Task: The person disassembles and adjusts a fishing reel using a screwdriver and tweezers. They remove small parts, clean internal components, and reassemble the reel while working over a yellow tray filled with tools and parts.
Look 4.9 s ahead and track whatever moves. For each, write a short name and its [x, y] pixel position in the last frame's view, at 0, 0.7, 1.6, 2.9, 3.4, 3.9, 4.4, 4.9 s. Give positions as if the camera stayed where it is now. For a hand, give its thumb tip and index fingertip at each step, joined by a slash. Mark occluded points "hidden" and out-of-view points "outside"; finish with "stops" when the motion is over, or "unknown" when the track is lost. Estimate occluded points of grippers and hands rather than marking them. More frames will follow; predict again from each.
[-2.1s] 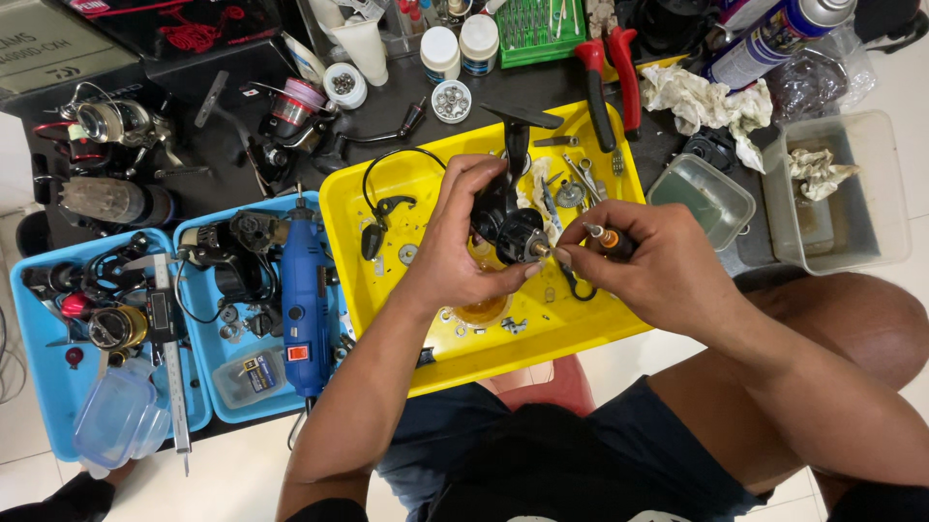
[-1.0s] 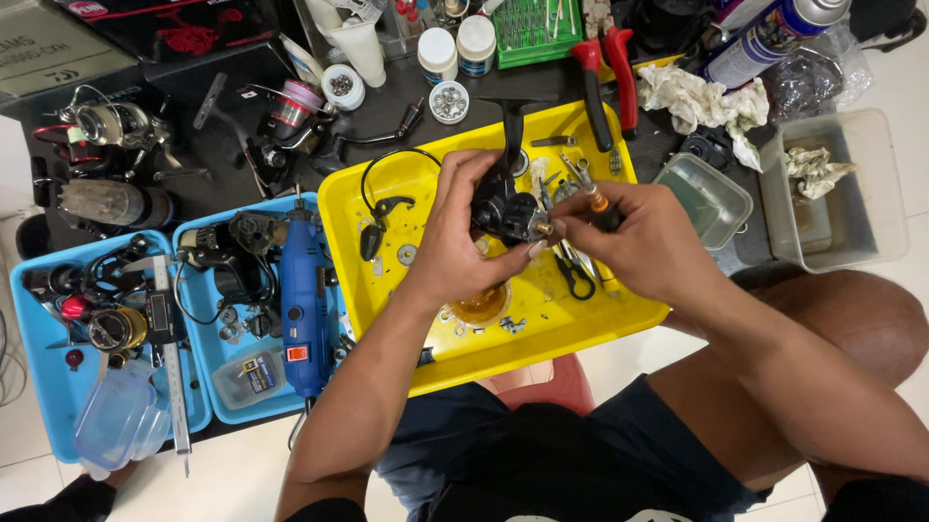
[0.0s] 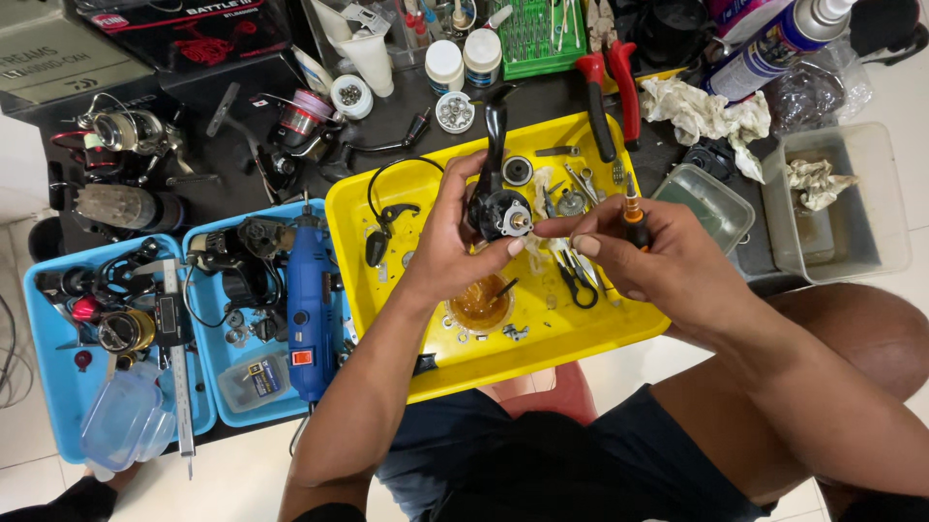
black fishing reel body: [498, 210] [504, 214] [503, 220] [509, 236] [510, 238] [512, 239] [514, 239] [519, 235]
black and orange screwdriver: [634, 218] [624, 223] [613, 251] [619, 223] [616, 222] stops
left hand: [518, 245]/[493, 158] [518, 241]/[501, 160] [518, 247]/[501, 166] [521, 276]/[513, 175] [521, 275]/[505, 176] [526, 277]/[505, 178] [531, 274]/[507, 182] [520, 267]/[516, 181]
right hand: [578, 248]/[575, 245] [570, 236]/[565, 237] [559, 261]/[558, 257] [550, 271]/[554, 253] [554, 267]/[556, 252] [555, 267]/[555, 250] [556, 270]/[557, 249] [553, 258]/[557, 240]

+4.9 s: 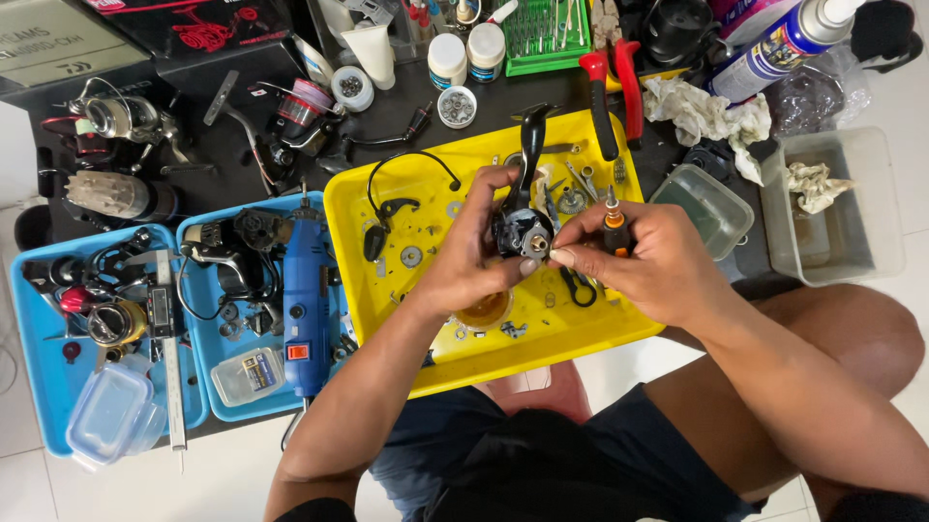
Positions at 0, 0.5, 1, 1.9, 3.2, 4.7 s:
black fishing reel body: [523, 231] [520, 225] [514, 219] [502, 205] [503, 212] [494, 207]
black and orange screwdriver: [614, 222] [605, 204] [602, 195] [588, 201] [572, 211] [572, 188]
left hand: [523, 263]/[520, 177] [519, 256]/[522, 178] [507, 250]/[520, 176] [501, 231]/[507, 167] [506, 239]/[515, 173] [496, 235]/[499, 164]
right hand: [557, 255]/[561, 237] [554, 252]/[555, 226] [551, 254]/[550, 225] [607, 198]/[592, 186] [590, 226]/[585, 193] [532, 211]/[645, 146]

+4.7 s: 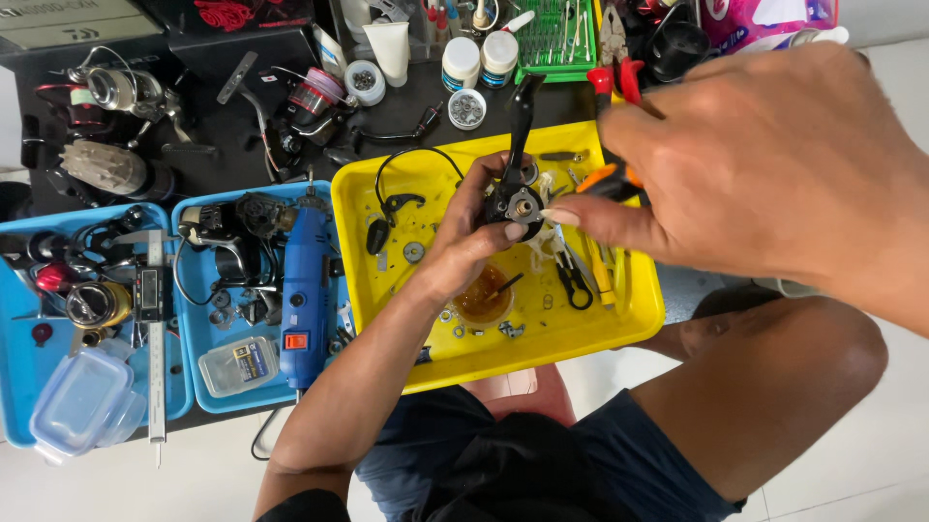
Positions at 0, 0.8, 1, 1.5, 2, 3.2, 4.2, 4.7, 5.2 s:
black fishing reel body: [512, 203] [513, 200] [514, 200] [510, 196] [502, 192] [502, 185] [505, 193] [514, 196] [514, 195]
black and orange screwdriver: [599, 186] [595, 182] [594, 173] [595, 193] [598, 180] [580, 203] [617, 175] [636, 161] [622, 181]
left hand: [515, 230]/[518, 163] [516, 226]/[520, 163] [517, 223]/[517, 161] [515, 221]/[513, 158] [510, 213]/[502, 151] [511, 216]/[504, 139] [506, 226]/[506, 143] [527, 222]/[512, 150] [531, 221]/[513, 153]
right hand: [561, 205]/[669, 150] [580, 198]/[645, 138] [588, 190]/[624, 120] [580, 197]/[659, 164] [597, 194]/[617, 137] [595, 177]/[628, 186] [555, 238]/[551, 214] [620, 189]/[636, 133] [638, 208]/[654, 153]

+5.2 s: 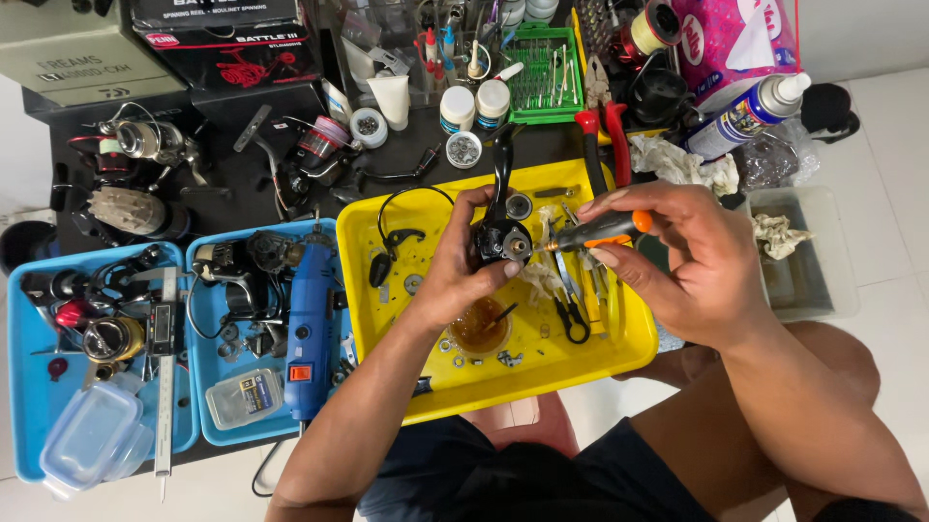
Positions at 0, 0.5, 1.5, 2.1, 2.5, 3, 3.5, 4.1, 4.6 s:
black fishing reel body: [501, 239] [501, 240] [485, 234] [485, 224] [485, 223] [492, 229] stops
black and orange screwdriver: [592, 231] [591, 235] [581, 238] [647, 177] [554, 328] hidden hidden [595, 278] [550, 293]
left hand: [516, 263]/[499, 200] [516, 263]/[501, 200] [501, 258]/[481, 195] [505, 245]/[481, 184] [498, 249]/[481, 178] [509, 263]/[485, 192] [504, 264]/[489, 197] [511, 261]/[488, 190] [512, 260]/[478, 184]
right hand: [608, 254]/[618, 205] [601, 262]/[613, 210] [566, 256]/[636, 218] [673, 183]/[682, 150] [557, 343]/[548, 332] [548, 359]/[553, 355] [542, 359]/[540, 349] [559, 274]/[554, 263] [523, 267]/[519, 251]

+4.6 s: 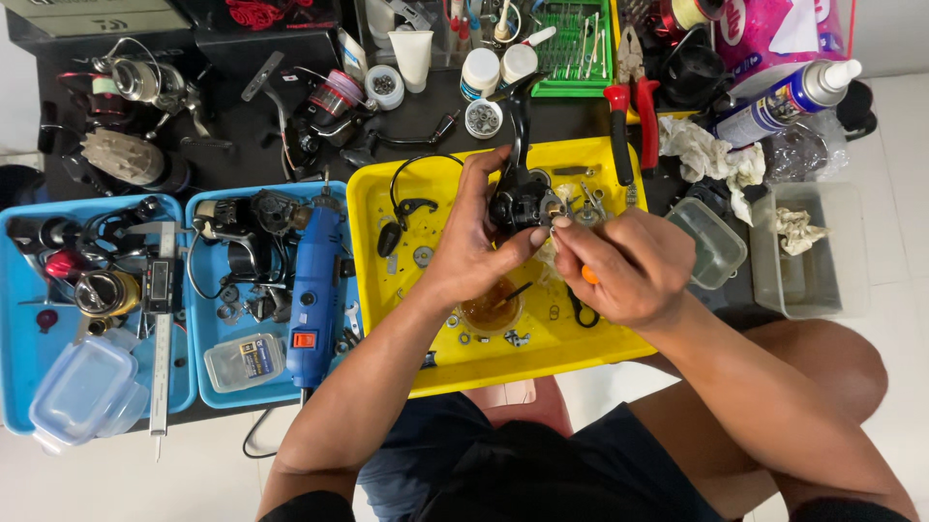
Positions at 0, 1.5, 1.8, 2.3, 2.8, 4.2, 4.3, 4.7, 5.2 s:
black and orange screwdriver: [586, 270] [590, 242] [597, 246] [608, 253] [599, 269] [606, 269] [611, 264] [611, 262] [601, 268]
left hand: [540, 235]/[509, 152] [550, 238]/[522, 157] stops
right hand: [559, 241]/[556, 224] [566, 215]/[557, 212] [561, 223]/[561, 225] [572, 222]/[561, 219] [574, 230]/[563, 227] stops

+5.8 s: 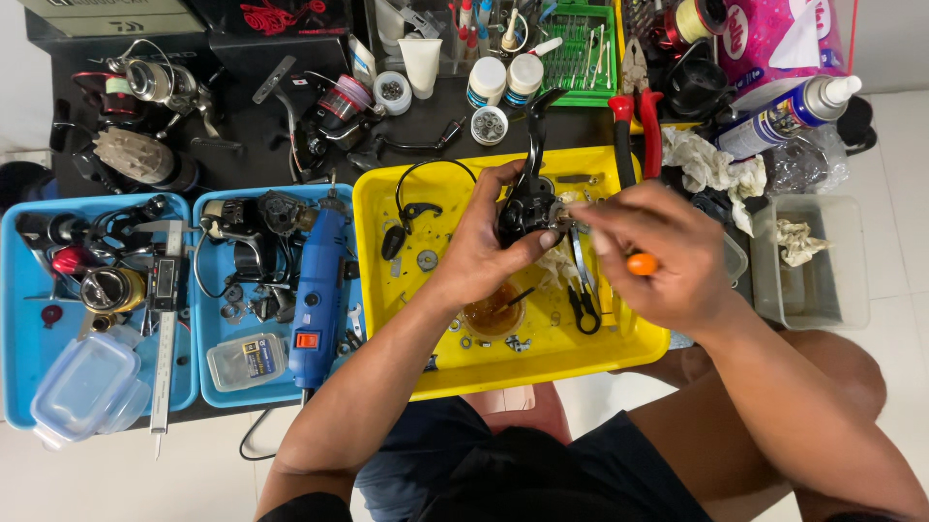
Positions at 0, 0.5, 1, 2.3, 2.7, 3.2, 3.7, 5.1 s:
black fishing reel body: [527, 209] [529, 212] [528, 212] [523, 210] [523, 209] [517, 211] [515, 211] [509, 202]
black and orange screwdriver: [633, 260] [646, 228] [641, 223] [626, 218] [624, 221] [612, 213] [610, 218] [604, 215]
left hand: [548, 235]/[525, 164] [551, 241]/[526, 167] [550, 239]/[528, 166] [549, 236]/[521, 163] [554, 237]/[519, 167] [547, 232]/[512, 164] [543, 233]/[509, 162] [537, 224]/[502, 155]
right hand: [602, 241]/[579, 212] [658, 227]/[659, 211] [658, 215]/[659, 206] [655, 213]/[687, 211] [640, 227]/[702, 226] [648, 219]/[660, 183] [644, 216]/[668, 225] [632, 224]/[646, 192]

